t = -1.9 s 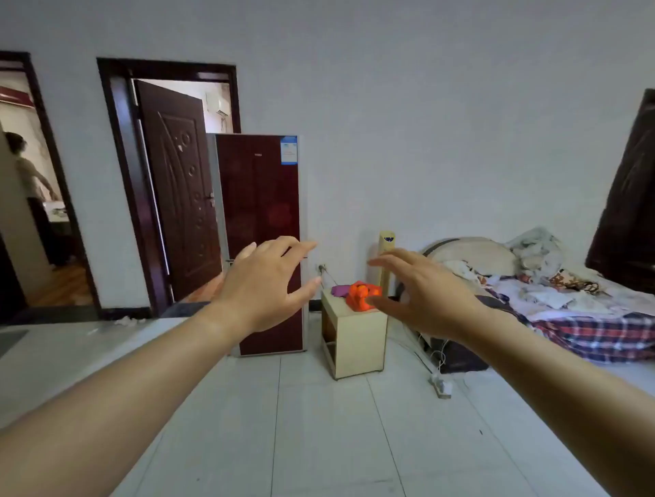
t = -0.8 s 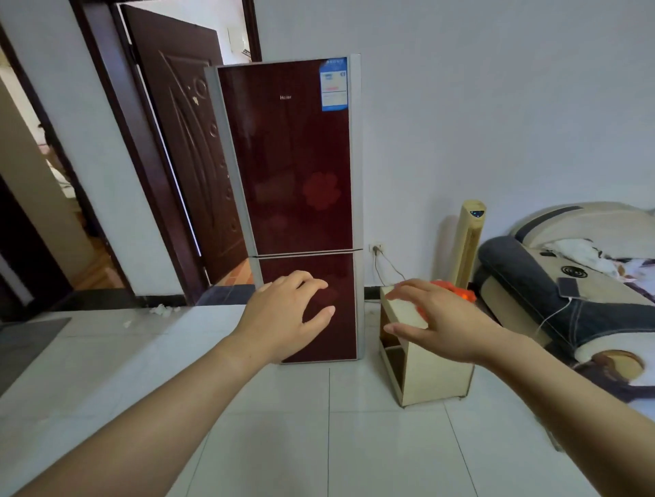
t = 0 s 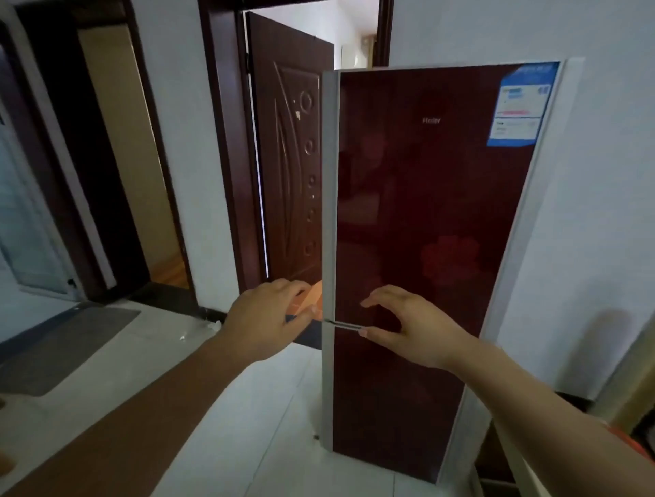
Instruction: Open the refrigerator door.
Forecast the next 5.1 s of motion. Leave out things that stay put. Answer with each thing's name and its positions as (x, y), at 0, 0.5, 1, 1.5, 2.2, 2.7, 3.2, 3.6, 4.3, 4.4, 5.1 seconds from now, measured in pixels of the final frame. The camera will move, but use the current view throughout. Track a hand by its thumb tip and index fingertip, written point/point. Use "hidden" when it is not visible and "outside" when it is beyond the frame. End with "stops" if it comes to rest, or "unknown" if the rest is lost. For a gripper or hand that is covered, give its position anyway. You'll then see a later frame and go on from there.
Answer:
dark red upper refrigerator door: (425, 205) (425, 205) (425, 205) (418, 176) (420, 184) (421, 198) (415, 222) (438, 226) (541, 254) (564, 261) (620, 273)
left hand: (315, 304)/(312, 282) (312, 228)/(311, 220) (329, 168)/(319, 151) (340, 176)/(324, 147) (340, 176)/(323, 150) (333, 184)/(314, 150) (328, 219)/(323, 177) (355, 246)/(360, 196) (511, 265)/(504, 196) (560, 277)/(549, 203) outside
right hand: (360, 329)/(359, 300) (342, 239)/(345, 222) (358, 174)/(365, 153) (358, 183)/(368, 155) (359, 184)/(367, 157) (360, 193)/(367, 164) (350, 212)/(371, 179) (384, 223)/(409, 186) (555, 269)/(593, 219) (612, 281)/(650, 231) outside

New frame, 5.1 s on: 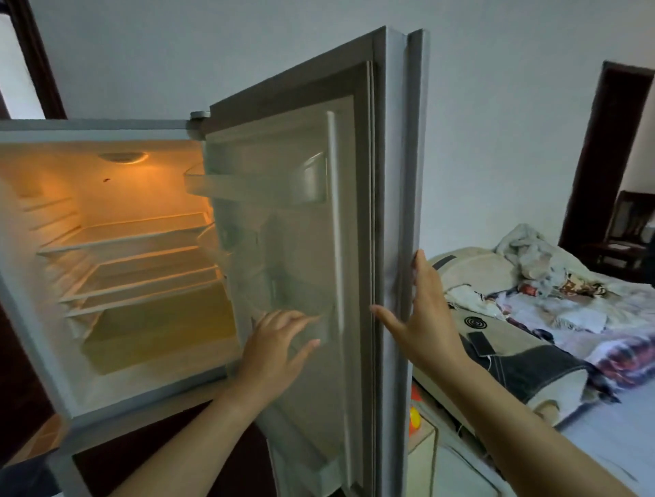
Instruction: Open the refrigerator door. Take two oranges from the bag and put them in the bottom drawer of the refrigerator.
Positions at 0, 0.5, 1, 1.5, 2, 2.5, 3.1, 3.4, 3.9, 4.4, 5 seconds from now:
dark red upper refrigerator door: (302, 277) (314, 265) (312, 264) (286, 479) stops
orange: hidden hidden hidden (386, 408) (386, 408) (386, 408) (386, 408) (386, 408) (386, 408) (385, 415) (379, 390)
red plastic bag: (414, 405) (414, 405) (414, 405) (414, 405) (414, 405) (414, 405) (414, 405) (414, 405) (414, 405) (382, 403) (391, 388)
left hand: (320, 338)/(317, 318) (349, 320)/(343, 300) (362, 312)/(355, 295) (381, 313)/(360, 288) (510, 358)/(497, 343) (472, 366)/(460, 360) (405, 351)/(395, 346) (396, 370)/(384, 370) (394, 392)/(375, 389) (395, 400)/(372, 397) (385, 369)/(370, 382)
right hand: (369, 306)/(418, 246) (397, 285)/(437, 233) (410, 293)/(443, 251) (475, 314)/(466, 278) (526, 360)/(510, 341) (500, 359)/(487, 347) (424, 340)/(414, 335) (406, 357)/(395, 356) (392, 381)/(378, 380) (387, 391)/(371, 382) (400, 382)/(378, 369)

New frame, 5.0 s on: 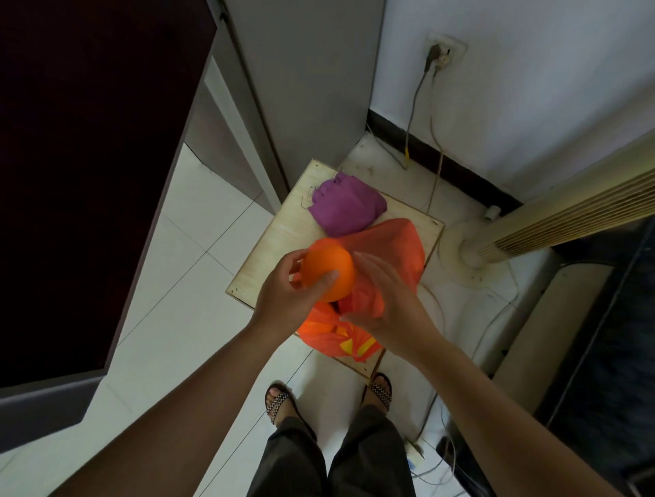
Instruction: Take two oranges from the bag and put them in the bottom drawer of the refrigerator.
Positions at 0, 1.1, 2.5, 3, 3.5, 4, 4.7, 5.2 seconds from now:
orange: (327, 271) (395, 304) (384, 297) (450, 278) (312, 443) outside outside outside
orange: (318, 319) (316, 317) (308, 287) (364, 257) outside hidden hidden outside
left hand: (339, 268)/(312, 246) (316, 336)/(314, 327) (320, 315)/(298, 256) (385, 311)/(304, 190) outside/(5, 476) unknown
right hand: (340, 313)/(353, 252) (383, 324)/(403, 282) (370, 322)/(404, 266) (451, 350)/(499, 224) outside/(280, 493) unknown

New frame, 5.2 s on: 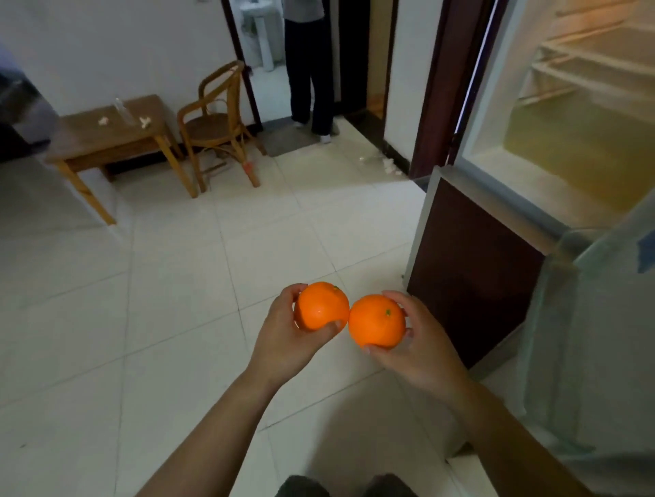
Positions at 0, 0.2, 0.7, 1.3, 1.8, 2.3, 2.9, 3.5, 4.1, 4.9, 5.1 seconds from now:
orange: (377, 322) (391, 267) (442, 158) (525, 135) (558, 134) (578, 136) (561, 139) (550, 134) (565, 153) stops
orange: (321, 306) (345, 251) (410, 145) (483, 113) (520, 120) (540, 127) (541, 110) (525, 139) (522, 141) (532, 138) (532, 147)
translucent yellowish refrigerator drawer: (578, 159) (578, 159) (578, 159) (578, 159) (578, 159) (578, 159) (582, 136) (568, 159) stops
left hand: (343, 322)/(312, 282) (363, 262)/(340, 230) (412, 149)/(412, 120) (486, 117)/(488, 91) (522, 122)/(530, 99) (542, 127)/(550, 108) (545, 111)/(547, 92) (527, 139)/(531, 125) (524, 141)/(528, 126) (537, 139)/(536, 128) (534, 149)/(536, 136)
right hand: (361, 349)/(380, 291) (376, 281)/(399, 240) (424, 162)/(463, 134) (505, 135)/(551, 115) (539, 132)/(572, 119) (559, 135)/(592, 121) (547, 134)/(576, 124) (540, 123)/(566, 120) (556, 138)/(586, 145) (550, 138)/(574, 139) (552, 143)/(580, 139)

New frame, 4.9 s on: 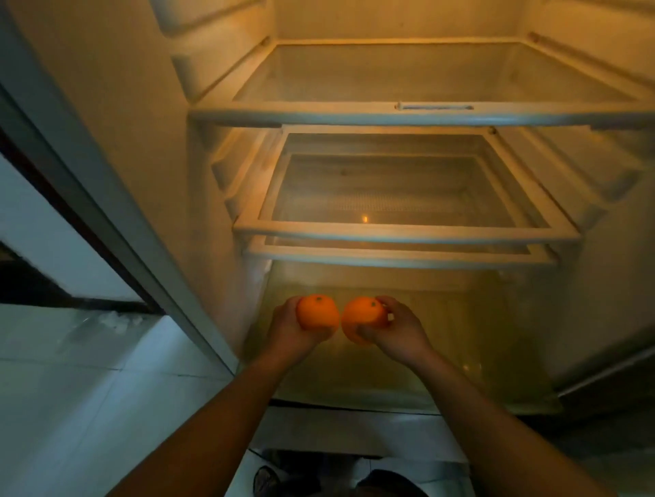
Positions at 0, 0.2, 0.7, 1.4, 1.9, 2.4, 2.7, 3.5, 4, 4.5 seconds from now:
orange: (364, 319) (359, 306) (356, 313) (356, 304) stops
left hand: (338, 334)/(312, 303) (335, 330)/(312, 297) (332, 332)/(306, 304) (319, 319)/(312, 288) (323, 314)/(307, 286) (327, 319)/(310, 289) (322, 323)/(313, 309) (307, 407)/(306, 367) outside outside
right hand: (355, 329)/(371, 300) (351, 317)/(367, 285) (350, 329)/(367, 298) (353, 317)/(363, 287) (352, 314)/(367, 282) (360, 319)/(381, 285) (359, 345)/(371, 320) (337, 428)/(343, 387) outside unknown

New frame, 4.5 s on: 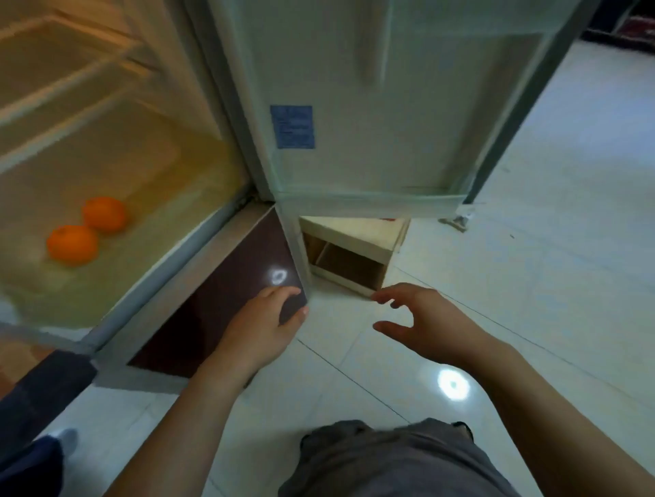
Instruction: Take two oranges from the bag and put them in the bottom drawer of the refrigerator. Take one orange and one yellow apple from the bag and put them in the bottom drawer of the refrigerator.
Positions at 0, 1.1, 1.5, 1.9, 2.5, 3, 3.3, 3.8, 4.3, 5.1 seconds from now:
left hand: (309, 304)/(302, 284) (601, 202)/(585, 195) (569, 104)/(555, 102) (503, 106)/(490, 107) (458, 110)/(443, 116) (420, 117)/(405, 127) (401, 135)/(388, 144) (382, 161)/(367, 177) (371, 175)/(352, 188) (395, 177)/(382, 206)
right hand: (370, 322)/(365, 293) outside/(645, 199) (613, 116)/(602, 108) (531, 96)/(517, 93) (473, 93)/(458, 95) (432, 101)/(416, 105) (400, 125)/(383, 130) (380, 166)/(364, 179) (366, 162)/(352, 176) (367, 187)/(350, 192)

